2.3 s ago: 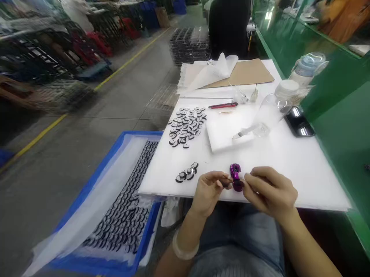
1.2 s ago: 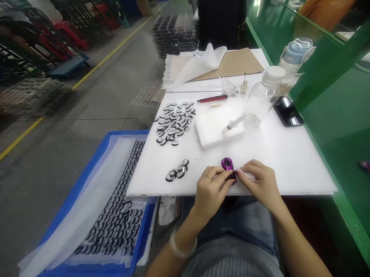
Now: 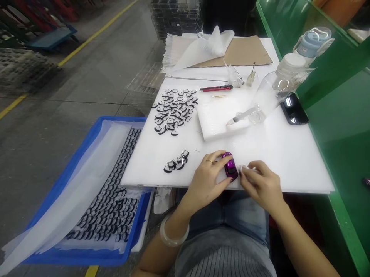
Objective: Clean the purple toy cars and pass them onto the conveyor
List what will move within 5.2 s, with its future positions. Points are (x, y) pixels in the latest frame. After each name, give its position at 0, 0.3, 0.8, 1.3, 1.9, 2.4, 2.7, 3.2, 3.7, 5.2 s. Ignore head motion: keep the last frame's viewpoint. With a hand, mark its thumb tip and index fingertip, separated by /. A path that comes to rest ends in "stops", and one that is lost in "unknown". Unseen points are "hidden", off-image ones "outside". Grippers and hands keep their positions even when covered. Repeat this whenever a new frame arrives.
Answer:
purple toy car: (230, 166) (232, 169) (307, 155) outside stops
purple toy car: (367, 183) (367, 183) (367, 183) outside (234, 168) (233, 174) (233, 174) (239, 178) (239, 178) (238, 176)
white wiping cloth: (244, 169) (282, 148) (290, 157) stops
clear syringe: (242, 116) (242, 116) (242, 116) (242, 116) (242, 116) (242, 116) (242, 116) (242, 116) (260, 125) (287, 182)
left hand: (230, 175)/(234, 156) (230, 170)/(232, 158) (222, 166)/(223, 161) (224, 168)/(224, 163) (223, 179)/(230, 166) (221, 186)/(233, 169) (221, 182)/(235, 166) (233, 186)/(238, 168) (237, 186)/(239, 166) (240, 184)/(239, 166)
right hand: (243, 173)/(241, 171) (278, 146)/(288, 137) (290, 160)/(301, 145) outside (243, 141)/(242, 132) (306, 126)/(302, 115) (306, 126)/(301, 115) (248, 127)/(254, 105) (251, 135)/(247, 137) (331, 185)/(275, 190)

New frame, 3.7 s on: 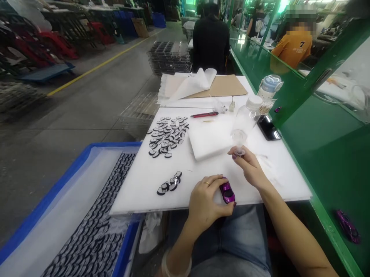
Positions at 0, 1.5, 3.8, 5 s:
purple toy car: (227, 192) (226, 189) (222, 182) (222, 182)
white wiping cloth: (266, 165) (266, 165) (271, 183) (219, 190)
clear syringe: (239, 144) (261, 188) (224, 140) (224, 140)
left hand: (228, 201)/(228, 181) (230, 198)/(228, 181) (201, 192)/(205, 188) (214, 188)/(217, 187)
right hand: (232, 153)/(231, 154) (285, 185)/(255, 197) (280, 170)/(278, 180) (222, 195)/(216, 191)

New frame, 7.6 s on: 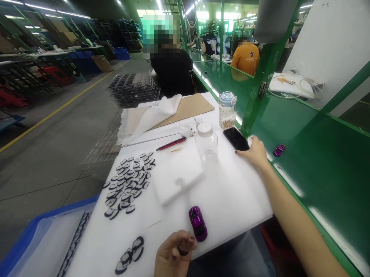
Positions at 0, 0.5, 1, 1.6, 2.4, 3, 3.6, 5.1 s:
purple toy car: (198, 223) (198, 223) (198, 223) (198, 223) (196, 218) (198, 221) (198, 221) (197, 234)
purple toy car: (279, 150) (279, 150) (279, 150) (279, 150) (279, 150) (279, 150) (279, 150) (223, 200)
white wiping cloth: (250, 142) (258, 141) (242, 188) (176, 248) (208, 221) (206, 222) (208, 220) (225, 202)
black-edged toy windshield: (184, 249) (185, 254) (184, 238) (176, 246) (199, 228) (199, 229) (199, 228) (197, 243)
left hand: (175, 251)/(183, 239) (175, 255)/(186, 241) (173, 242)/(187, 230) (174, 247)/(187, 231) (204, 230)/(200, 223) (194, 230)/(194, 221) (202, 237)/(199, 209) (207, 254)/(194, 228)
right hand: (237, 152)/(250, 138) (247, 146)/(256, 137) (245, 170)/(247, 173) (193, 245)/(181, 249) (206, 218)/(206, 221) (205, 223)/(207, 222) (212, 216)/(207, 217) (230, 203)/(223, 188)

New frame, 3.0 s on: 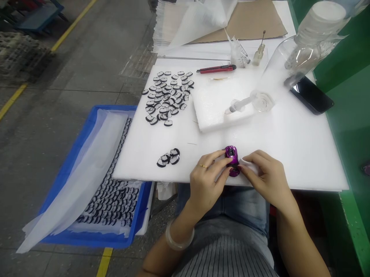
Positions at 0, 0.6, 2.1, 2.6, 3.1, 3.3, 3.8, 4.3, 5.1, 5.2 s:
purple toy car: (232, 161) (232, 161) (232, 170) (188, 188) (203, 197) (205, 198) (204, 201) (205, 200) (212, 160) (212, 161)
purple toy car: (366, 168) (366, 168) (293, 152) (239, 157) stops
white wiping cloth: (247, 165) (253, 163) (283, 154) stops
wooden toothpick: (193, 143) (193, 143) (193, 143) (191, 146) (229, 183) (228, 190) (227, 190) (241, 179) (215, 139) (216, 138)
black-edged toy windshield: (234, 167) (233, 167) (233, 177) (190, 197) (207, 208) (209, 210) (209, 212) (209, 210) (214, 166) hidden
left hand: (228, 166)/(231, 159) (232, 174)/(238, 151) (238, 189)/(235, 164) (208, 209)/(190, 182) (226, 229)/(212, 196) (229, 232)/(215, 199) (225, 228)/(213, 208) (223, 221)/(214, 208) (221, 173)/(215, 162) (216, 169)/(214, 169)
right hand: (241, 165)/(242, 165) (251, 163)/(245, 161) (278, 160)/(279, 141) (194, 142)/(190, 144) (229, 179)/(234, 186) (228, 185)/(232, 187) (227, 187)/(227, 190) (247, 176)/(247, 181) (221, 144)/(220, 142) (220, 140)/(219, 133)

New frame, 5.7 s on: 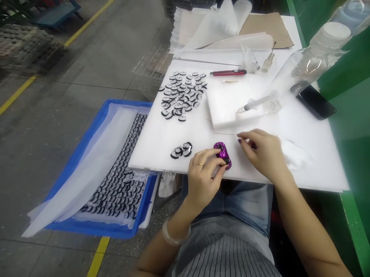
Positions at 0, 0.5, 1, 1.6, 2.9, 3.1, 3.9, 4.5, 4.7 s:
wooden toothpick: (235, 135) (229, 135) (246, 160) (237, 164) (234, 164) (243, 163) (229, 163) (240, 155) (236, 159)
black-edged toy windshield: hidden hidden (225, 161) (224, 161) (224, 160) (207, 148) (182, 128) stops
left hand: (223, 163)/(223, 164) (223, 164)/(219, 145) (220, 159)/(220, 151) (217, 158)/(219, 153) (218, 159)/(220, 162) (197, 145)/(198, 147) (231, 166)/(228, 145) stops
right hand: (242, 140)/(239, 138) (238, 141)/(236, 142) (254, 164)/(250, 163) (245, 166)/(243, 169) (241, 170)/(238, 169) (250, 170)/(247, 169) (239, 164)/(242, 175) (250, 160)/(253, 172) (244, 164)/(247, 173)

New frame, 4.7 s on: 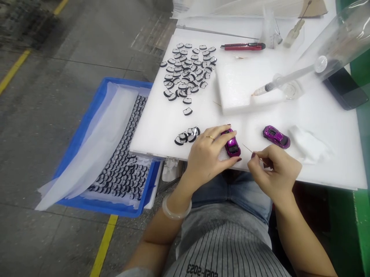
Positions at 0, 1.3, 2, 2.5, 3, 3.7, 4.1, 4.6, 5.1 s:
white wiping cloth: (310, 144) (309, 141) (278, 143) (254, 145) (265, 165) (257, 163) (257, 163) (273, 163) (289, 160)
wooden toothpick: (249, 149) (245, 137) (245, 137) (242, 135) (243, 152) (240, 150) (241, 149) (251, 145) (246, 131)
left hand: (238, 156)/(237, 134) (203, 143)/(203, 157) (198, 132)/(198, 126) (226, 151)/(229, 132) (239, 152)/(237, 136) (243, 151)/(235, 135) (242, 150)/(234, 135) (241, 153)/(236, 137) (200, 130)/(196, 125)
right hand: (257, 155)/(260, 166) (310, 129)/(306, 131) unknown

